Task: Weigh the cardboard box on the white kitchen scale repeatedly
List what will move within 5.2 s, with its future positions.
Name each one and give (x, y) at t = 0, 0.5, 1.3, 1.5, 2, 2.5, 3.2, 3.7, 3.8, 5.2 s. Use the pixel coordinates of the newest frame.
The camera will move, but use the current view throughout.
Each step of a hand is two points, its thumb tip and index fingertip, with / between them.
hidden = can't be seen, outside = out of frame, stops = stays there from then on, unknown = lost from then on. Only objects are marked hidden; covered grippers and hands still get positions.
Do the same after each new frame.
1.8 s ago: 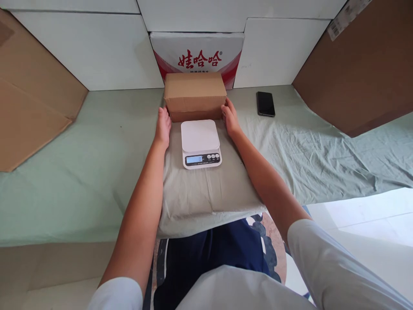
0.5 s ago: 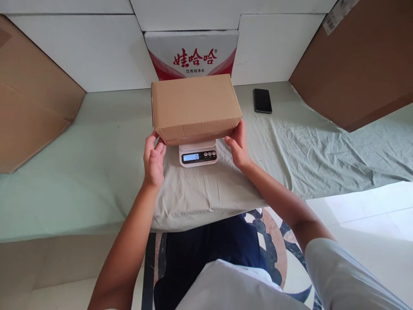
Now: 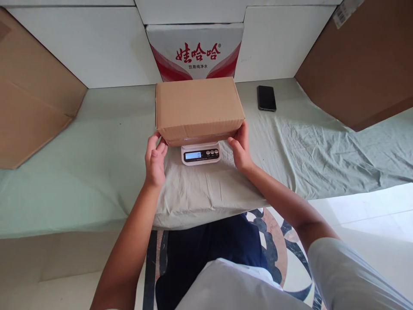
left hand: (152, 152)/(160, 131) (153, 152)/(162, 131) (129, 146)/(143, 126) (129, 145)/(144, 126) (133, 143)/(146, 125) (133, 142)/(146, 126) (133, 143)/(147, 125) (136, 143)/(152, 124) (140, 145)/(153, 122) (145, 148)/(157, 122)
right hand: (227, 140)/(232, 117) (227, 139)/(231, 117) (241, 127)/(241, 115) (246, 124)/(242, 115) (246, 122)/(240, 119) (242, 124)/(240, 119) stops

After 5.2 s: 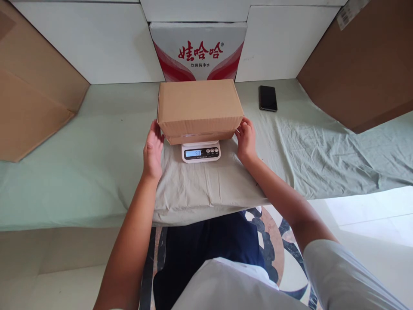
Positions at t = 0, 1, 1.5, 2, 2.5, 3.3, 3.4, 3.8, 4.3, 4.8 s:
small brown cardboard box: (199, 111) (199, 111) (200, 111) (204, 98) (196, 67) (193, 89) stops
left hand: (146, 144)/(158, 119) (148, 143)/(161, 121) (154, 145)/(163, 122) (158, 138)/(172, 118) (151, 81)/(166, 80) (162, 94)/(171, 94) (152, 94)/(163, 92) (148, 102)/(156, 99) (154, 98)/(164, 97) (161, 95)/(170, 94)
right hand: (242, 122)/(238, 118) (243, 122)/(238, 118) (242, 124)/(232, 110) (243, 115)/(239, 101) (229, 82)/(230, 67) (218, 91)/(219, 86) (225, 88)/(226, 85) (238, 94)/(237, 96) (230, 95)/(230, 93) (214, 100)/(212, 90)

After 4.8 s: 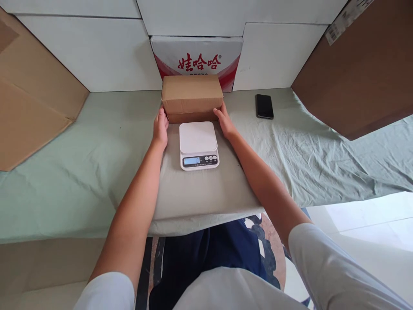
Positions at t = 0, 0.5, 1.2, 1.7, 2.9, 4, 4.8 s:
small brown cardboard box: (192, 98) (186, 72) (198, 118) stops
left hand: (160, 103)/(169, 102) (148, 100)/(154, 87) (153, 157)/(165, 132) (153, 158)/(165, 130) (132, 156)/(144, 128) (133, 155)/(147, 129) (136, 155)/(149, 127)
right hand: (212, 108)/(210, 99) (218, 98)/(218, 78) (224, 142)/(228, 116) (224, 144)/(229, 118) (249, 130)/(249, 118) (249, 130)/(244, 121) (249, 129)/(242, 122)

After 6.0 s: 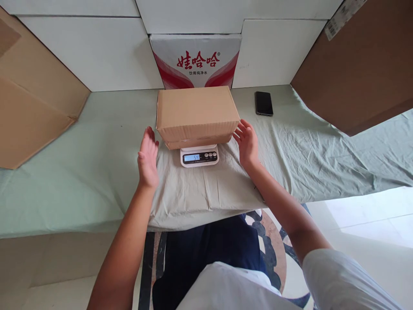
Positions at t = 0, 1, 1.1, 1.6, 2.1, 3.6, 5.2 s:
small brown cardboard box: (197, 116) (197, 116) (197, 116) (197, 116) (197, 116) (199, 100) (193, 96)
left hand: (139, 151)/(150, 126) (138, 151)/(150, 126) (138, 151)/(150, 126) (137, 151)/(151, 127) (143, 152)/(153, 127) (135, 135)/(160, 118) (148, 101)/(164, 100)
right hand: (248, 125)/(240, 121) (248, 125)/(239, 121) (247, 124)/(239, 121) (247, 124)/(238, 121) (246, 125)/(237, 120) (230, 128)/(236, 96) (214, 101)/(220, 90)

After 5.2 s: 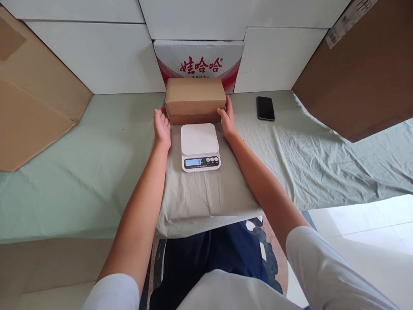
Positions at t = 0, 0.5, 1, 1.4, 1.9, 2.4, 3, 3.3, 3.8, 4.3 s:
small brown cardboard box: (196, 100) (196, 100) (196, 100) (195, 99) (192, 85) (200, 114) (200, 122) stops
left hand: (150, 105)/(167, 103) (151, 105)/(167, 102) (159, 105)/(171, 103) (160, 105)/(172, 104) (153, 104)/(166, 101) (151, 150)/(167, 129) (155, 156)/(169, 133) (156, 155)/(170, 133) (157, 156)/(168, 132) (147, 155)/(158, 131)
right hand: (216, 106)/(222, 94) (223, 105)/(226, 97) (215, 109)/(213, 101) (212, 111)/(214, 99) (212, 103)/(218, 85) (225, 142)/(227, 117) (225, 145)/(226, 125) (225, 145)/(226, 124) (227, 144)/(231, 120) (239, 137)/(242, 119)

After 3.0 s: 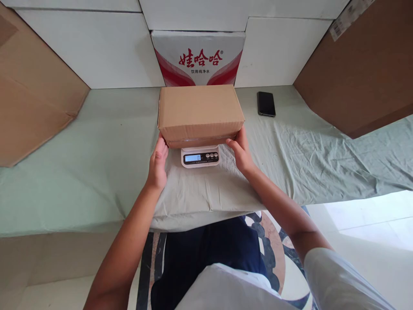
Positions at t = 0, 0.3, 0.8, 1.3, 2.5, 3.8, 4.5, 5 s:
left hand: (154, 151)/(168, 128) (156, 150)/(170, 128) (156, 151)/(167, 127) (146, 150)/(157, 126) (148, 149)/(160, 126) (149, 149)/(161, 127) (156, 150)/(167, 128) (157, 147)/(170, 125)
right hand: (225, 140)/(226, 120) (225, 141)/(226, 119) (227, 140)/(231, 114) (240, 132)/(243, 114) (236, 133)/(234, 121) (236, 133)/(232, 123) (234, 135)/(232, 122) (229, 133)/(231, 120)

